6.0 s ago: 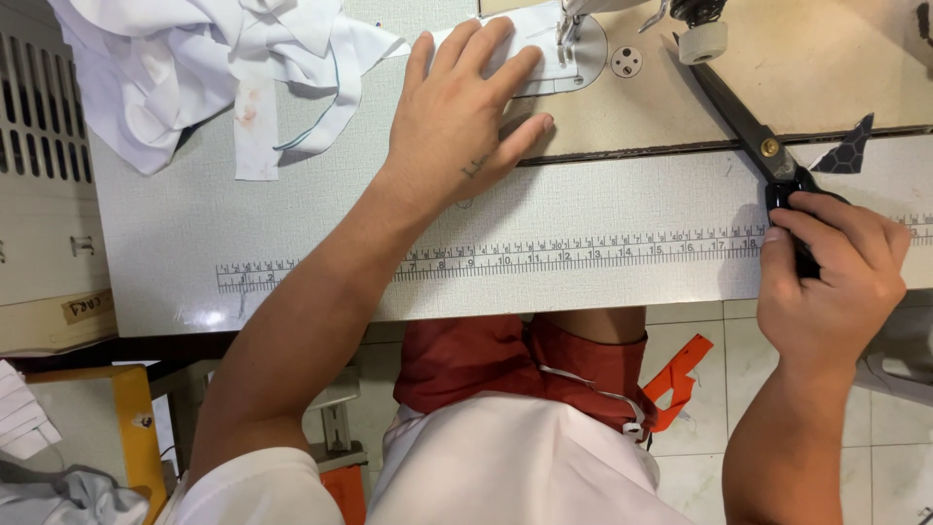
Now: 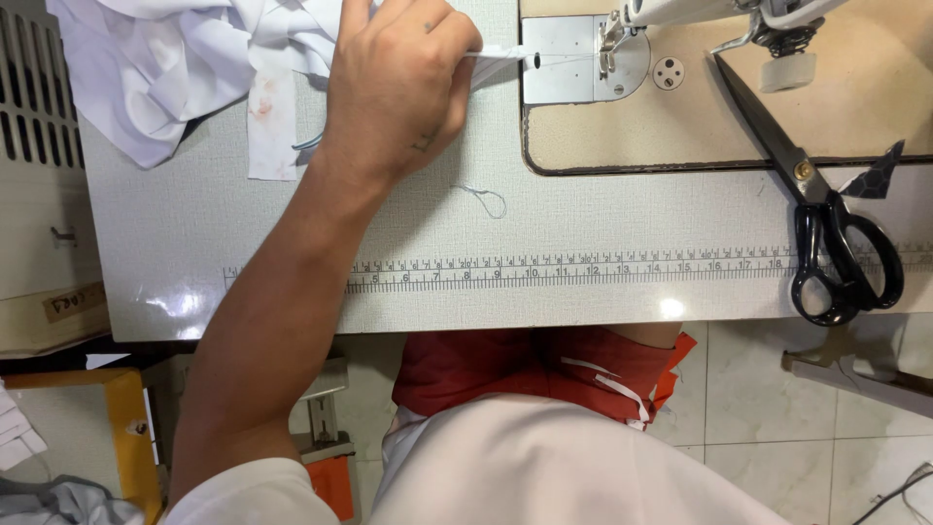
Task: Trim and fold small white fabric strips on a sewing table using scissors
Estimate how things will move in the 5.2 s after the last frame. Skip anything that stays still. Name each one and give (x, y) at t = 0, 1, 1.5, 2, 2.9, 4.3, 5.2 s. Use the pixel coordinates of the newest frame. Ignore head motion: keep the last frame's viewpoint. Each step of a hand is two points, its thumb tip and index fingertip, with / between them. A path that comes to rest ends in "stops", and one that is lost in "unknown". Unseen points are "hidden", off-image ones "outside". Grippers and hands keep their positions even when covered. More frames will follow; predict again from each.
large black tailor scissors: (809, 182) (809, 182) (801, 213) (712, 301) (416, 263) (424, 271) (423, 263)
small stitched white fabric strip: (484, 61) (473, 75) (409, 73) (416, 92) (420, 72) (425, 75) (431, 71)
left hand: (466, 55)/(457, 62) (446, 69)/(441, 68) (394, 83)/(392, 88) (414, 94)/(404, 108) (416, 87)/(406, 95) (404, 88)/(396, 114) (403, 110)/(412, 133)

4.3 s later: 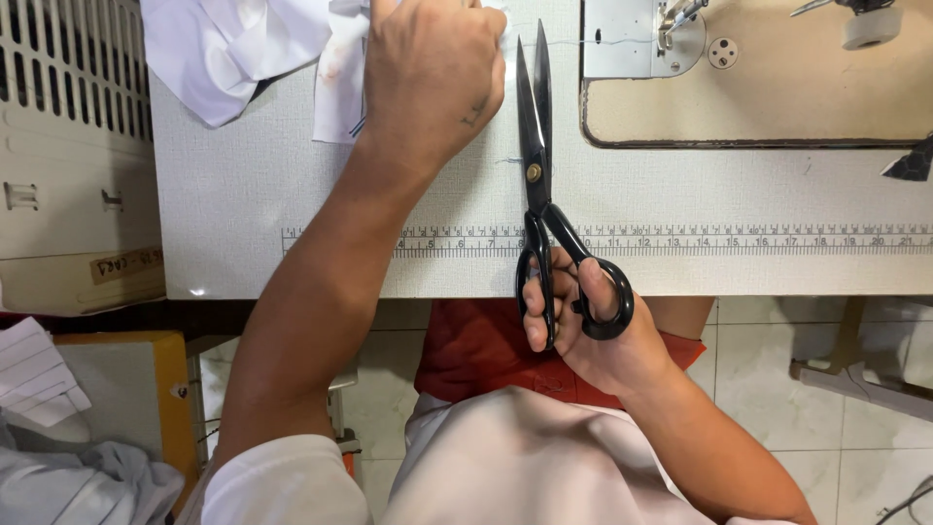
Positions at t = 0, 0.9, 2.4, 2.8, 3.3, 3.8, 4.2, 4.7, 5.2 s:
large black tailor scissors: (536, 187) (532, 182) (532, 177) (583, 224) (611, 282) (605, 262) (630, 273) (617, 274) (618, 277)
small stitched white fabric strip: (503, 29) (511, 24) (507, 19) (498, 65) (538, 107) (554, 132) (563, 116) (564, 136) (567, 137)
left hand: (480, 43)/(471, 68) (477, 65)/(485, 88) (495, 77)/(495, 79) (486, 58)/(480, 50) (562, 120)/(542, 98) (553, 98)/(526, 121) (546, 128)/(515, 123) (541, 151)/(548, 129) (564, 148)/(549, 126)
right hand: (592, 266)/(543, 263) (584, 261)/(542, 262) (562, 263)/(533, 265) (668, 323)/(595, 310) (692, 386)/(642, 379) (694, 371)/(623, 348) (711, 391)/(671, 369) (692, 395)/(666, 367) (687, 397)/(662, 361)

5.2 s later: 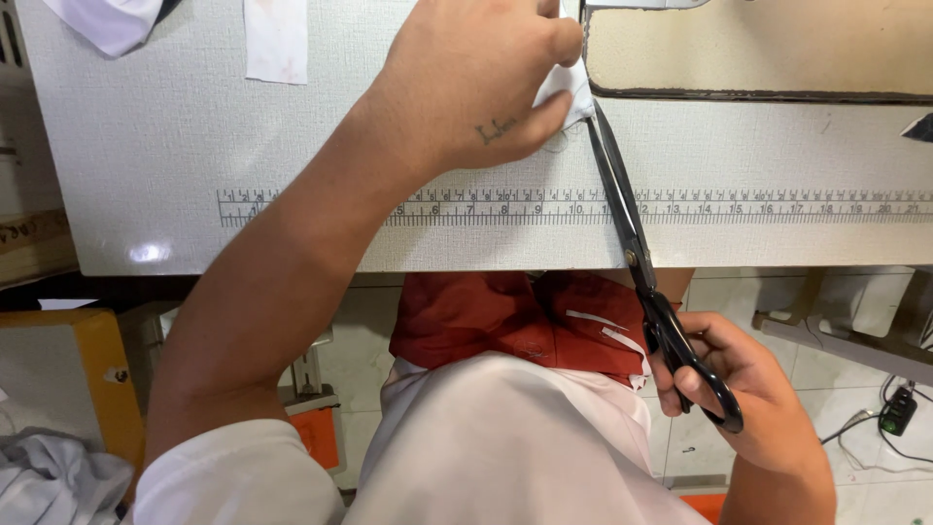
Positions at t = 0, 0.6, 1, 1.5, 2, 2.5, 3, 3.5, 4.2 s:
small stitched white fabric strip: (569, 82) (586, 101) (589, 101) (589, 102) (588, 107) (578, 106) (567, 93) (571, 103) (571, 105)
left hand: (565, 95)/(547, 67) (570, 87)/(550, 89) (573, 86)/(551, 89) (574, 95)/(550, 96) (571, 103)/(548, 101) (573, 97)/(554, 91) (558, 110)/(532, 92) (560, 119)/(528, 100) (567, 128)/(535, 89)
right hand: (684, 377)/(656, 336) (743, 389)/(638, 356) (739, 365)/(632, 337) (720, 359)/(627, 333) (745, 347)/(633, 322) (722, 372)/(634, 341) (705, 390)/(669, 364) (684, 380)/(657, 346) (690, 383)/(661, 351)

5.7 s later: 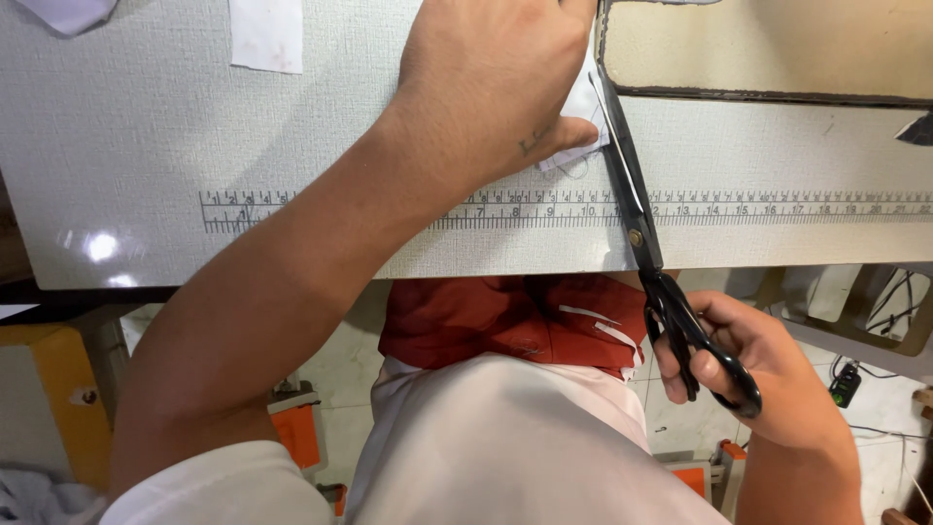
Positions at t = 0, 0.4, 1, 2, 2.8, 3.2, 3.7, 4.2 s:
large black tailor scissors: (641, 245) (646, 257) (639, 219) (639, 228) (630, 200) (628, 186) (626, 176) (631, 169)
small stitched white fabric strip: hidden hidden (584, 100) hidden (577, 82) (580, 80) (584, 86) (588, 86)
right hand: (699, 364)/(663, 330) (710, 375)/(671, 343) (684, 340)/(655, 314) (679, 345)/(653, 311) (668, 315)/(646, 294) (672, 301)/(641, 283) (664, 288)/(643, 272) (671, 281)/(644, 272)

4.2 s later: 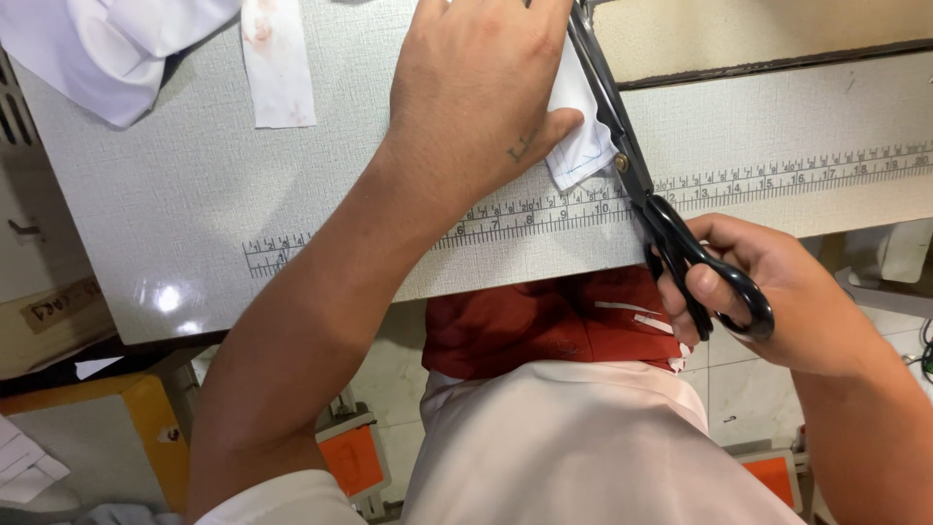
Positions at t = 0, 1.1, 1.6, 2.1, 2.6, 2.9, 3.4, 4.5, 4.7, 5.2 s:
large black tailor scissors: (630, 171) (757, 172) (534, 297) (392, 154) stops
small stitched white fabric strip: (577, 96) (539, 90) (525, 250) (738, 98) (717, 76) (699, 58) (695, 102) (689, 108) stops
left hand: (568, 113)/(547, 21) (512, 46)/(500, 53) (530, 219)/(531, 182) (681, 197)/(698, 174) (645, 64)/outside (689, 47)/outside (646, 12)/(638, 20) (660, 20)/(654, 33) (655, 8)/(651, 22) outside
right hand: (690, 273)/(665, 266) (744, 300)/(765, 255) (623, 348)/(610, 317) (725, 117)/(686, 55) (749, 23)/outside (715, 20)/outside (709, 49)/(709, 32) stops

